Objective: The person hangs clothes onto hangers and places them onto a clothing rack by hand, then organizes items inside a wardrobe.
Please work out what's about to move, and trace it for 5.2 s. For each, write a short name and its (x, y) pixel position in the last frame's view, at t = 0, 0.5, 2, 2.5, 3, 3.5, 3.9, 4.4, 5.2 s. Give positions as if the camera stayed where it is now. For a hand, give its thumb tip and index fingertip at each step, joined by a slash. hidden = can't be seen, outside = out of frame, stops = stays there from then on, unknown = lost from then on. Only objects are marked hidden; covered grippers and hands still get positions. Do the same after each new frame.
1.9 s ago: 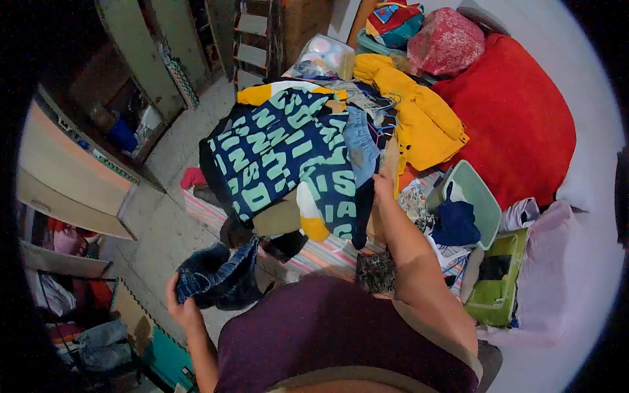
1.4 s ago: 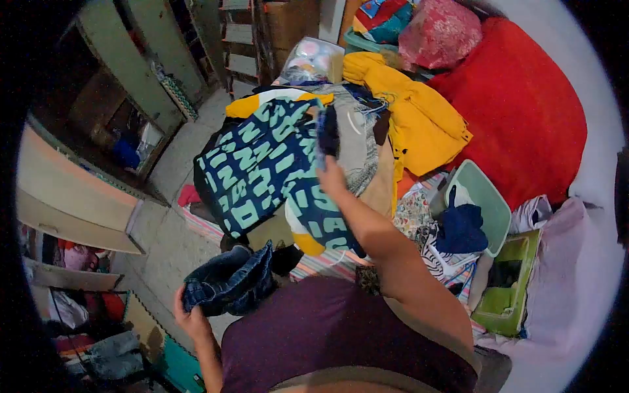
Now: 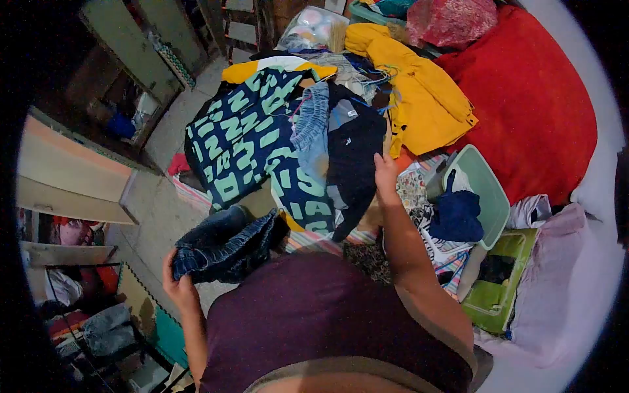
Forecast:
dark blue denim shorts: (228, 245) (228, 246) (253, 228) (253, 233) (249, 235) (244, 236) (248, 231) (248, 234) (238, 225)
light blue jeans: (313, 128) (312, 122) (300, 104) (300, 105) (306, 108) stops
dark navy top: (354, 157) (361, 146) (300, 127) (299, 132) (321, 160) stops
grey garment: (349, 74) (349, 74) (325, 75) (317, 82) (325, 85) (338, 114) stops
tan jacket with brown collar: hidden hidden (336, 121) (332, 110) (343, 124) (366, 137) (361, 139) (361, 139) (367, 148)
left hand: (185, 275)/(176, 252) (187, 274)/(179, 251) (208, 258)/(200, 230) (209, 260)/(202, 237) (205, 264)/(198, 243) (204, 268)/(195, 244) (204, 265)/(197, 241) (208, 262)/(201, 240) (202, 256)/(194, 234)
right hand: (375, 155)/(376, 156) (320, 152)/(317, 139) (313, 149)/(315, 138) (314, 145)/(316, 133) (328, 113)/(338, 101) (395, 126)/(397, 123) (356, 116)/(352, 106) (356, 133)/(358, 130) (382, 146)/(382, 147)

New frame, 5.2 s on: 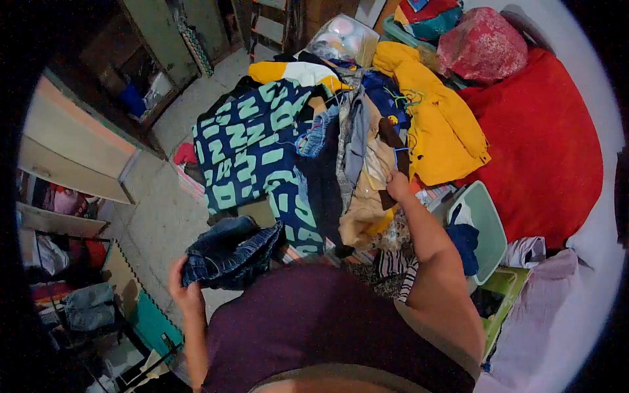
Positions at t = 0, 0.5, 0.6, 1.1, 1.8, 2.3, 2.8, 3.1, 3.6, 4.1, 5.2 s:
dark blue denim shorts: (230, 253) (232, 252) (231, 252) (229, 257) (225, 265) (220, 269) (195, 276) (184, 291) (168, 313) (158, 315) (92, 327)
blue clip hanger: hidden (378, 134) (374, 150) (385, 147) (391, 144) (402, 160) (424, 178) (394, 151) (202, 217) (159, 300) (59, 315)
tan jacket with brown collar: (374, 182) (371, 187) (369, 191) (361, 195) (361, 195) (361, 195) (361, 195) (361, 195) (361, 195) (361, 195) hidden
left hand: (192, 280)/(186, 259) (193, 277)/(187, 256) (192, 277)/(186, 257) (189, 278)/(184, 257) (186, 286)/(179, 266) (180, 286)/(170, 262) (161, 280)/(149, 256) (148, 290)/(136, 271) (125, 307)/(114, 292) (121, 307)/(109, 292) (150, 335)/(142, 329)
right hand: (389, 178)/(389, 179) (376, 146)/(376, 144) (371, 170)/(375, 165) (378, 177)/(381, 174) (383, 165)/(380, 171) (411, 195)/(411, 193) (409, 245)/(413, 233) (353, 218)/(355, 208) (234, 241)/(230, 217) (180, 301)/(188, 301) (54, 313)/(59, 313)

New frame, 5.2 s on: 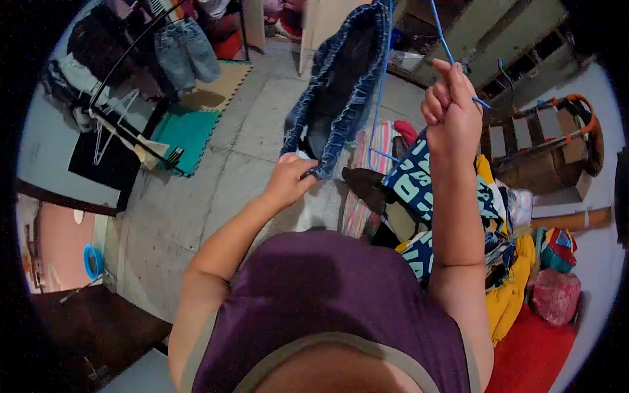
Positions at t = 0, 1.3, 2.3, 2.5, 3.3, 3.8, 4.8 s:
dark blue denim shorts: (336, 93) (247, 127) (275, 128) (262, 121) (141, 14) (102, 3) (93, 39)
blue clip hanger: (432, 64) (264, 77) (248, 57) (231, 47) hidden hidden hidden
left hand: (314, 179)/(315, 166) (275, 157)/(272, 156) (203, 77)/(194, 80) (183, 64)/(176, 59) (143, 108)/(155, 106) (125, 64)/(129, 61) (97, 77)/(96, 73)
right hand: (456, 66)/(435, 64) (246, 54)/(246, 57) (337, 50)/(322, 57) (322, 40)/(313, 49) unknown

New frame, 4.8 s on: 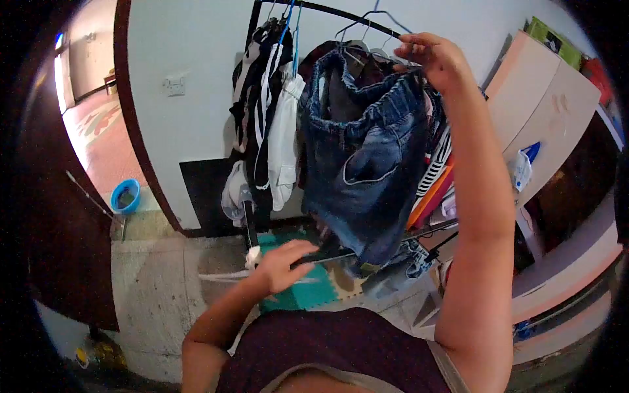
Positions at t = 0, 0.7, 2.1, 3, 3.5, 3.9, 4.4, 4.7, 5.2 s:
dark blue denim shorts: (366, 157) (339, 148) (422, 119) stops
blue clip hanger: (374, 28) (335, 50) (340, 41) stops
black garment on white hanger: hidden hidden (448, 146) (409, 143) (420, 90) stops
pink and grey top: hidden (419, 115) (419, 115) (425, 144) (443, 109) stops
navy top with red and white cuffs: hidden hidden (461, 147) (442, 148) (452, 154) stops
dark top with pink sleeves: hidden hidden (449, 158) (449, 158) (451, 158) (443, 156) (439, 167) stops
left hand: (310, 267)/(313, 249) (303, 273)/(310, 260) (445, 127)/(445, 118) (435, 113)/(430, 97) (444, 107)/(446, 98) (428, 103)/(431, 97) (430, 106)/(433, 101) (429, 103)/(436, 100) (427, 102)/(424, 99)
right hand: (412, 33)/(398, 38) (335, 53)/(332, 54) (447, 207)/(446, 204) (444, 209)/(444, 209) stops

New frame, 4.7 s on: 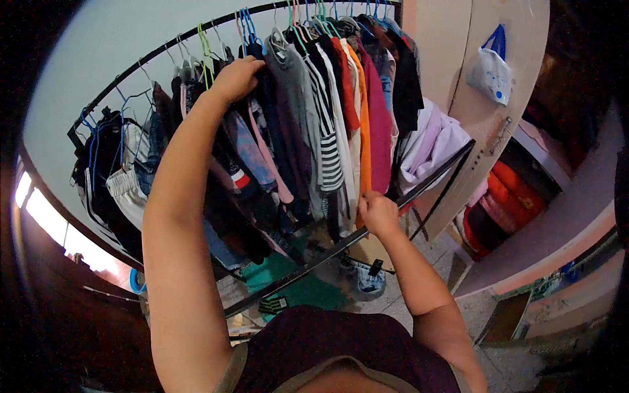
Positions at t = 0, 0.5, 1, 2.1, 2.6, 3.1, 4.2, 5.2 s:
navy garment on blue hanger: (280, 133) (281, 132) (262, 135) (271, 137) (271, 137) hidden hidden hidden
grey sweatshirt: (296, 106) (296, 106) (296, 106) (291, 128) (266, 124) (268, 137) hidden hidden
top with black and white striped sleeves: (329, 149) (329, 149) (329, 149) (310, 155) (281, 162) (280, 174) stops
white and grey long-sleeved top: (342, 128) (342, 128) (342, 128) (342, 128) (342, 128) (342, 128) (303, 134) (357, 134)
left hand: (250, 77)/(262, 64) (257, 74)/(257, 71) (234, 77)/(232, 75) (305, 79)/(301, 68) (266, 72)/(269, 68) (279, 77)/(282, 68) (274, 94)/(285, 85) (298, 126)/(304, 110)
right hand: (363, 200)/(367, 200) (363, 200)/(368, 199) (364, 201)/(368, 200) (365, 200)/(368, 200) (366, 200)/(370, 200) (363, 199)/(368, 198) (366, 200)/(370, 199) (381, 221)/(383, 207)

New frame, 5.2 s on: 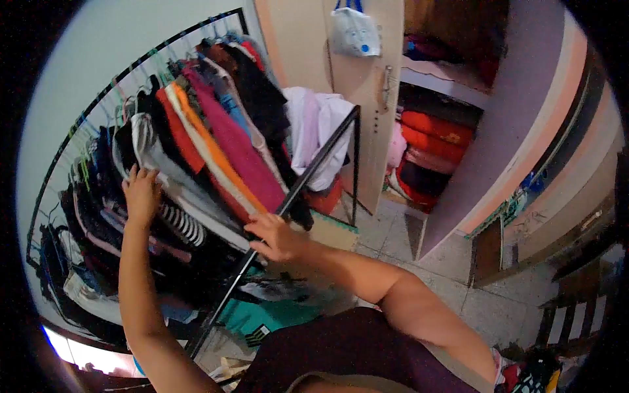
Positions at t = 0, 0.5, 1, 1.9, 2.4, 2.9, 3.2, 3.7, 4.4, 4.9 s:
white and grey long-sleeved top: (177, 182) (195, 175) (195, 175) (195, 175) (195, 175) (195, 175) (195, 175) (195, 175) (195, 175) hidden
beige wardrobe door: (366, 88) (366, 88) (366, 88) (367, 35) (359, 41) stops
black garment: hidden (449, 53) (449, 53) (449, 53) (442, 48) (450, 60) (444, 56) (444, 25) (340, 41) (343, 45)
left hand: (155, 187)/(154, 171) (215, 141)/(214, 123) (348, 106)/(353, 94) (372, 104)/(372, 95) (368, 104)/(363, 100) (357, 117)/(349, 115) (355, 122)/(347, 121) (363, 101)/(361, 95) (359, 62)/(350, 63) (275, 41)/(271, 48)
right hand: (254, 242)/(251, 228) (429, 248)/(422, 242) (427, 177)/(424, 173) (430, 48)/(431, 42) (427, 45)/(427, 36) (439, 39)/(441, 34) (438, 34)/(440, 31) outside outside outside

